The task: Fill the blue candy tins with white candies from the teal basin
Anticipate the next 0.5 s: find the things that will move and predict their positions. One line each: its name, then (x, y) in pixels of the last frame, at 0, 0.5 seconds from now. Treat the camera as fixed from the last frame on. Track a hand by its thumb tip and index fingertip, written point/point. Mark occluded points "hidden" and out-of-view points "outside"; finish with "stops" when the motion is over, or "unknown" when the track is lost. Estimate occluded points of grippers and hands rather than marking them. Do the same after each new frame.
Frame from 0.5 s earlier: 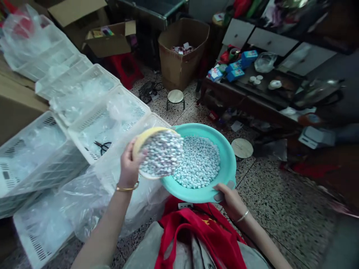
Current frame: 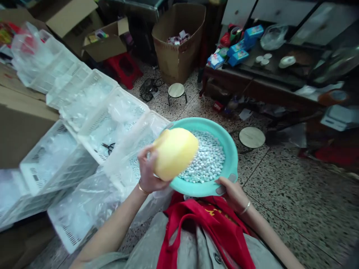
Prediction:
yellow bowl: (175, 153) (140, 167)
left hand: (170, 172)/(159, 154) (148, 172)/(151, 163)

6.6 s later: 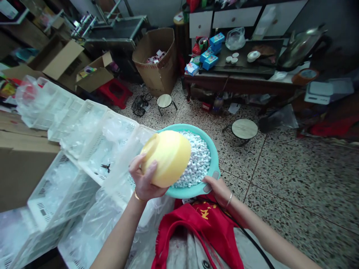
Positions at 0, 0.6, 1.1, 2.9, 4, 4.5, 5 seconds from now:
yellow bowl: (166, 158) (137, 180) hidden (166, 146) (120, 178) (135, 187) (135, 187)
clear plastic candy bag: (123, 196) (123, 196) (123, 196) (123, 196) (123, 196) (136, 192) (141, 188)
left hand: (167, 176)/(150, 158) (139, 173)/(130, 175) unknown

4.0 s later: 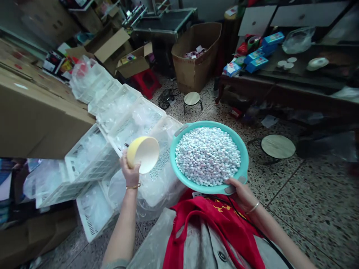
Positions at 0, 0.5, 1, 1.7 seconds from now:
yellow bowl: (143, 155) (152, 167) (152, 167) hidden
clear plastic candy bag: (150, 178) (151, 172) (156, 170) (163, 168)
left hand: (142, 160)/(128, 150) (132, 179)/(132, 182) unknown

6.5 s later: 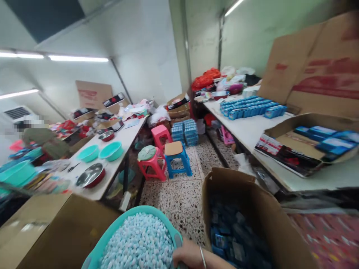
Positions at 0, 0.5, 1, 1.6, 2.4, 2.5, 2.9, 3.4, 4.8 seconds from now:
teal basin of white candies: hidden hidden hidden (225, 119) (258, 116) (259, 117) stops
narrow metal scoop: hidden hidden hidden (242, 103) (242, 103) (242, 103) (242, 103) (241, 105) (245, 118)
blue candy tin: hidden hidden hidden hidden (295, 113) (295, 113) (301, 117) hidden (267, 104)

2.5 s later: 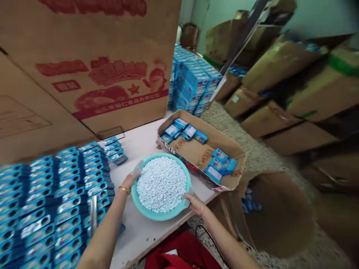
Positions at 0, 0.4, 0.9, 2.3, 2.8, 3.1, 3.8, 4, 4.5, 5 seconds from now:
narrow metal scoop: (93, 214) (93, 214) (94, 221) (153, 209) (156, 200) (166, 192) (171, 188) (176, 186) (158, 188) (160, 193)
blue candy tin: (220, 156) (226, 154) hidden (212, 185) (198, 181) (195, 180) (189, 182) (188, 182) (187, 181) (191, 175)
right hand: (181, 196)/(180, 190) (221, 161)/(227, 159) unknown

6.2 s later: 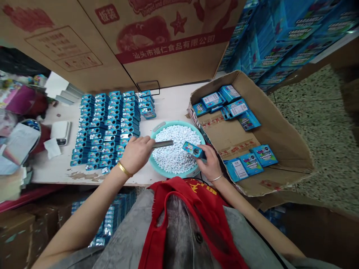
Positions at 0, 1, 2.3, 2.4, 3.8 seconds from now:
narrow metal scoop: (163, 144) (176, 152) (176, 155) (175, 154) (149, 102)
blue candy tin: (194, 150) (193, 150) (203, 149) (202, 149) (149, 109)
left hand: (154, 150)/(154, 149) (166, 155)/(167, 152) (168, 157)/(168, 154) (167, 157)/(167, 153) (149, 113)/(147, 109)
right hand: (199, 157)/(196, 147) (199, 156)/(195, 147) (202, 154)/(207, 146) (202, 155)/(205, 146) (221, 109)/(229, 99)

